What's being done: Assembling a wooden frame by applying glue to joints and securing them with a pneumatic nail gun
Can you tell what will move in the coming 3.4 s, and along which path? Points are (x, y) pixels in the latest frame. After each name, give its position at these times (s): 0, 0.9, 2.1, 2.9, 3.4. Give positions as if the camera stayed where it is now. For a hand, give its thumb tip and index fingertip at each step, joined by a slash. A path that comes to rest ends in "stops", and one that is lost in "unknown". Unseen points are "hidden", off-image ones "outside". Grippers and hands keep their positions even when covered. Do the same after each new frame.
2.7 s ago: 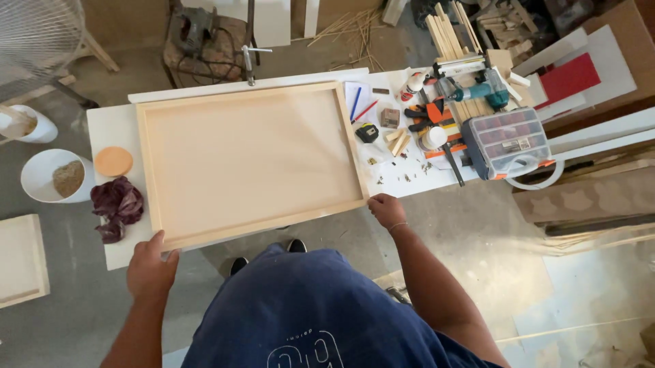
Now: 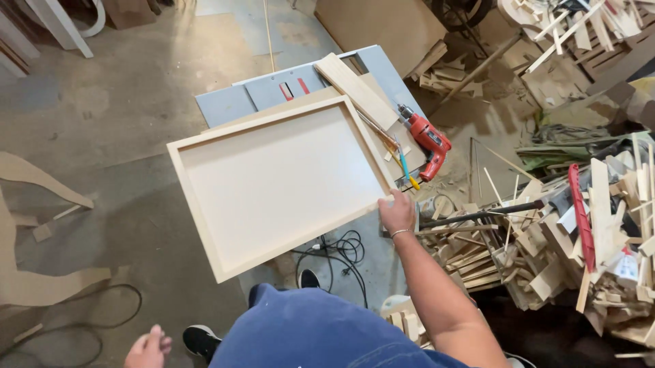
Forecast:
shallow wooden tray frame with pale panel: (283, 184) (275, 185) (303, 164) (314, 143) (274, 156)
left hand: (156, 325)/(168, 336) (176, 204)/(195, 227) (180, 175)/(182, 175) (137, 138)/(121, 117) (130, 263)/(125, 233)
right hand: (382, 200)/(390, 191) (379, 177)/(382, 186) (395, 174)/(399, 170) (467, 139)/(464, 127) (448, 144)/(444, 147)

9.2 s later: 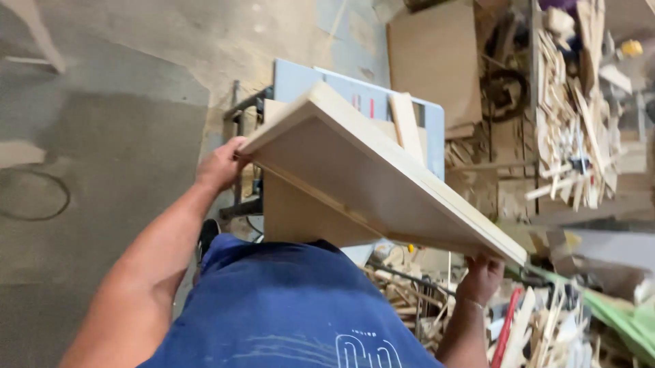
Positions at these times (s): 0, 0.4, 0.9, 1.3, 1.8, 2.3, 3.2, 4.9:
shallow wooden tray frame with pale panel: (368, 184) (359, 180) (334, 186) (381, 199) (441, 225) (409, 221) (383, 208) (358, 187)
left hand: (254, 155)/(247, 141) (256, 156)/(242, 162) (253, 156)/(232, 154) (362, 240)/(349, 240) (449, 239)/(437, 199) (417, 221)/(403, 186) (412, 205)/(381, 185) (317, 141)/(313, 119)
right hand: (482, 252)/(487, 248) (477, 258)/(482, 257) (469, 260)/(470, 251) (460, 256)/(470, 245) (461, 260)/(472, 252) (411, 254)/(421, 242) (381, 244)/(387, 234) unknown

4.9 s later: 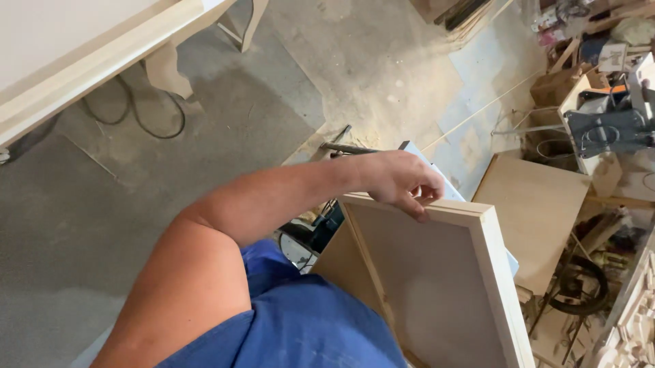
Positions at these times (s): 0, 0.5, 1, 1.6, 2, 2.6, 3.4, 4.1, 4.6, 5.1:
shallow wooden tray frame with pale panel: (435, 286) (432, 288) (439, 265) (376, 251) (368, 249) (391, 256) (397, 262) (389, 259) (388, 239) (386, 224)
left hand: (423, 221)/(430, 199) (351, 204)/(349, 191) (330, 212)/(330, 202) (277, 216)/(270, 219) (257, 229)/(249, 233) (271, 265)/(265, 250) (265, 263)/(257, 251) (265, 262)/(257, 249) (256, 277)/(247, 262) (82, 236)/(68, 234)

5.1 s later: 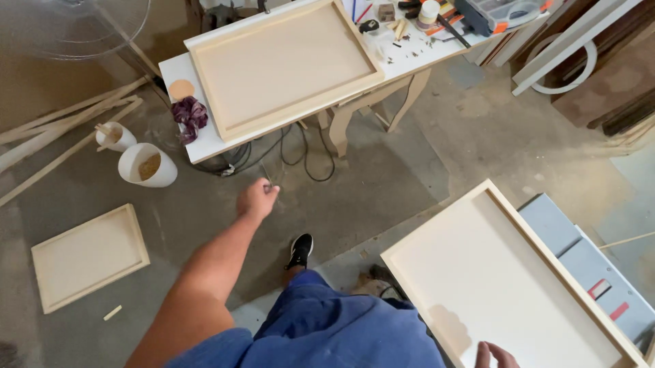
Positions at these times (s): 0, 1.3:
shallow wooden tray frame with beige panel: (283, 66) (279, 79)
left hand: (277, 187)/(269, 186) (219, 148)/(216, 154)

